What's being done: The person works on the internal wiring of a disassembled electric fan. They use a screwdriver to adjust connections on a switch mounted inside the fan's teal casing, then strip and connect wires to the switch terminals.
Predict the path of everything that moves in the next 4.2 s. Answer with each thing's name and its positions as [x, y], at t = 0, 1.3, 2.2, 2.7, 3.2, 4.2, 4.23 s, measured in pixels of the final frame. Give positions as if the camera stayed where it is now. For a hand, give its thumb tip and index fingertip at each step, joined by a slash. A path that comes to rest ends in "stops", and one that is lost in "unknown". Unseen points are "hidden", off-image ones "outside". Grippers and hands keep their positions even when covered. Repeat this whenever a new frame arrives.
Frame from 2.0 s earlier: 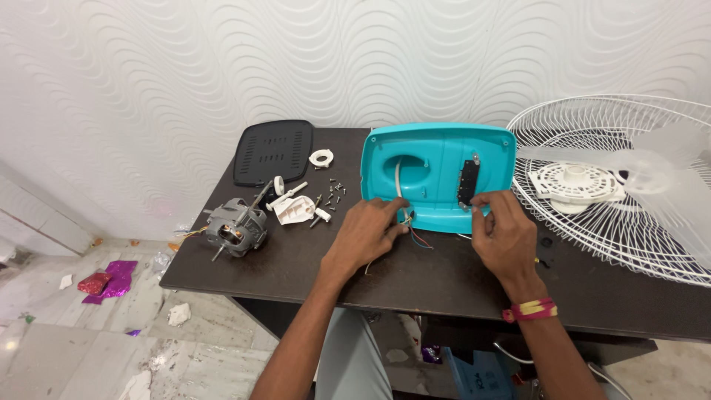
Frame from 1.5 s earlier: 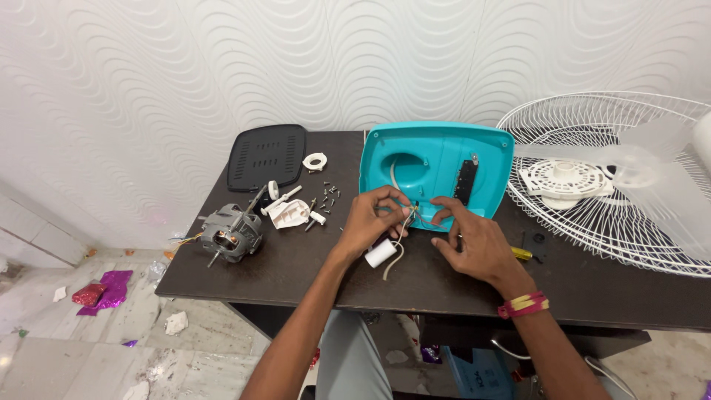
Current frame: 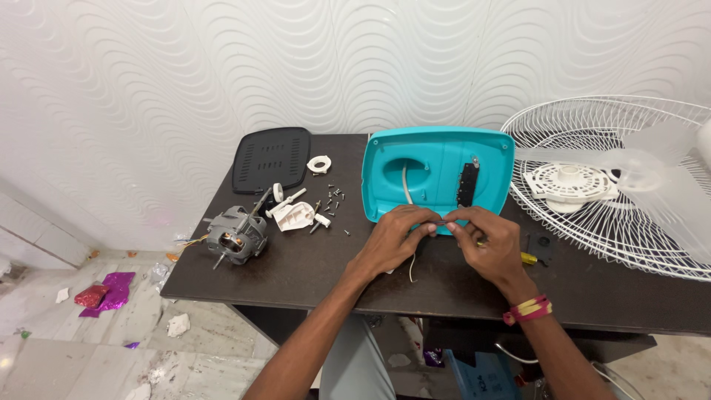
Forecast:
grey cable with thin coloured wires: [429, 221] [430, 227] [428, 192] [434, 187] [435, 186] [442, 181] [442, 182]
white cylindrical capacitor: [389, 270] [389, 270] [387, 249] [386, 239] stops
left hand: [435, 229]/[438, 221] [437, 232]/[437, 226] [440, 183]/[441, 185] [444, 178]/[445, 178] stops
right hand: [448, 224]/[448, 215] [449, 226]/[453, 223] [479, 203]/[484, 200] stops

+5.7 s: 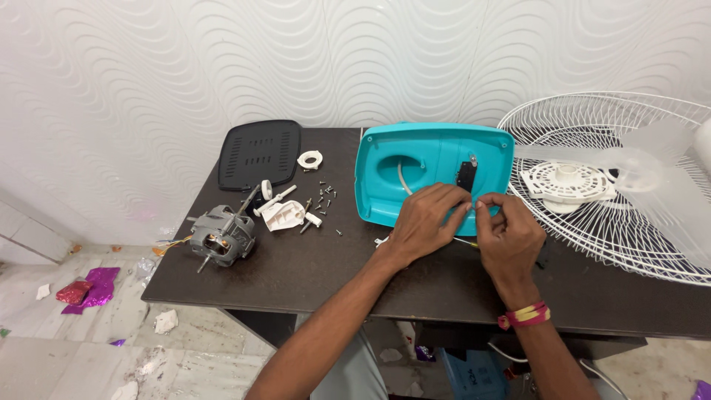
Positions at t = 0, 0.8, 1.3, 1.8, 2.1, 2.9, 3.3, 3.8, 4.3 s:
grey cable with thin coloured wires: [455, 207] [457, 215] [450, 210] [452, 218] [449, 212] [453, 214] [438, 204] [430, 182] [435, 181]
left hand: [468, 206]/[466, 201] [458, 212]/[464, 210] [455, 206]/[457, 206] [464, 218]/[466, 212] [458, 209]/[460, 208] [464, 216]/[463, 213] [450, 200]/[453, 198] [438, 175]/[433, 176] [451, 174]/[444, 177]
right hand: [479, 201]/[485, 201] [483, 212]/[478, 231] [472, 211]/[479, 205] [482, 218]/[473, 230] [491, 209]/[471, 223] [476, 215]/[478, 215] [490, 207]/[470, 224] [465, 217]/[456, 220] [506, 200]/[516, 191]

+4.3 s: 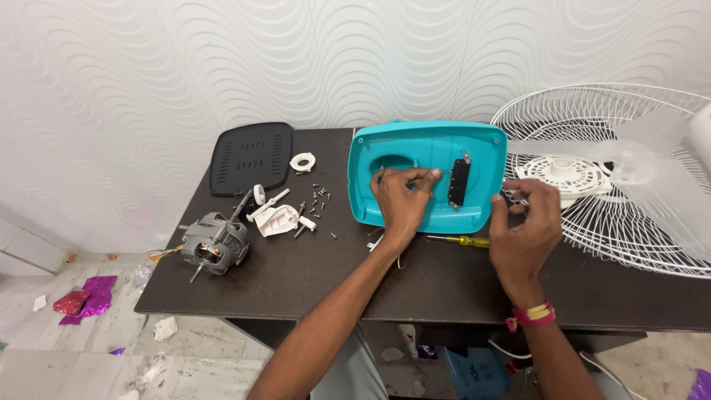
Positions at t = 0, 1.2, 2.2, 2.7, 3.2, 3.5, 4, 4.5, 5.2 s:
grey cable with thin coloured wires: [425, 179] [426, 174] [427, 175] [427, 177] [425, 181] [425, 181] [426, 185] [432, 186] [438, 192]
left hand: [441, 171]/[435, 174] [439, 169]/[440, 174] [439, 169]/[439, 175] [435, 170]/[435, 177] [432, 170]/[428, 182] [432, 170]/[428, 184] [436, 176]/[434, 186] [440, 179]/[435, 185] [447, 194]/[442, 191]
right hand: [496, 196]/[506, 186] [470, 164]/[502, 138] [470, 166]/[502, 138] [472, 166]/[505, 141] [441, 183]/[444, 177] [439, 187]/[440, 179] [455, 182]/[456, 180] [448, 187]/[453, 182] [461, 180]/[466, 187]

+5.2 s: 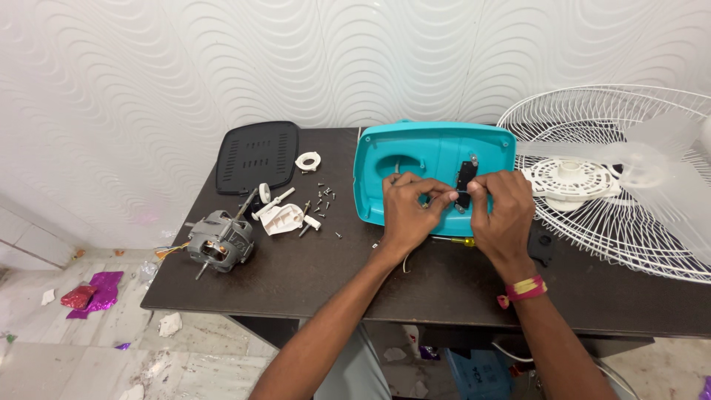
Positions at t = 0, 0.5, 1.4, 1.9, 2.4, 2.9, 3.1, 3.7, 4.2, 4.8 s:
grey cable with thin coloured wires: [447, 194] [439, 189] [445, 195] [444, 193] [449, 196] [432, 190] [431, 185] [436, 182] stops
left hand: [456, 196]/[451, 193] [445, 188]/[444, 188] [451, 195]/[449, 193] [450, 192]/[448, 191] [454, 195]/[453, 193] [441, 183]/[437, 178] [439, 178]/[435, 173] stops
right hand: [470, 183]/[475, 190] [465, 191]/[464, 182] [469, 189]/[471, 192] [464, 189]/[468, 186] [468, 193]/[472, 197] [491, 180]/[489, 191] [507, 175]/[519, 171] [487, 177]/[519, 158] stops

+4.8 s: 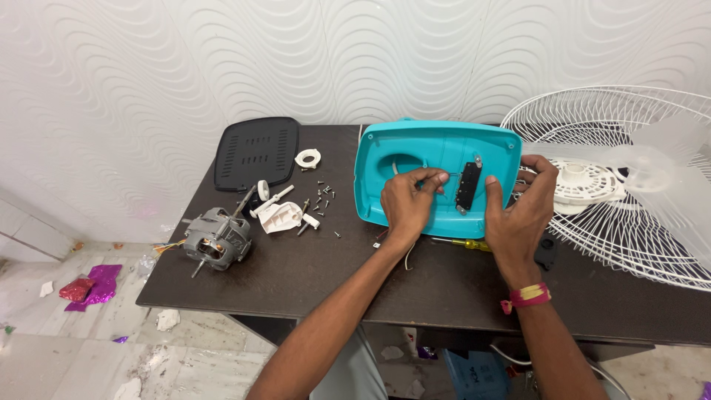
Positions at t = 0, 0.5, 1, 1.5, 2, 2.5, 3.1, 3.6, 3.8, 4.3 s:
right hand: [488, 177]/[523, 159] [488, 177]/[522, 159] [491, 178]/[526, 159] [491, 177]/[526, 159] [490, 177]/[525, 160] [486, 180]/[521, 160] [476, 186]/[515, 159] stops

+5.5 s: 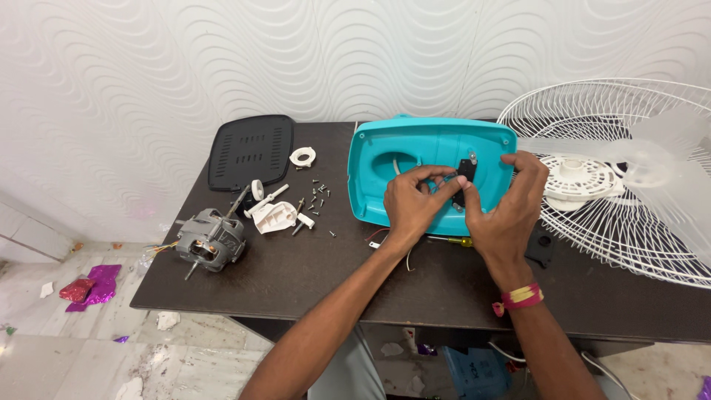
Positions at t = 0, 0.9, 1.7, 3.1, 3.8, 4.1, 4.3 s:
left hand: [462, 181]/[452, 171] [447, 174]/[448, 173] [444, 178]/[441, 174] [432, 192]/[434, 192] stops
right hand: [460, 179]/[507, 157] [465, 186]/[506, 157] [463, 189]/[502, 160] [475, 183]/[508, 163] [442, 201]/[448, 200] [446, 206]/[452, 209] [446, 208]/[453, 211]

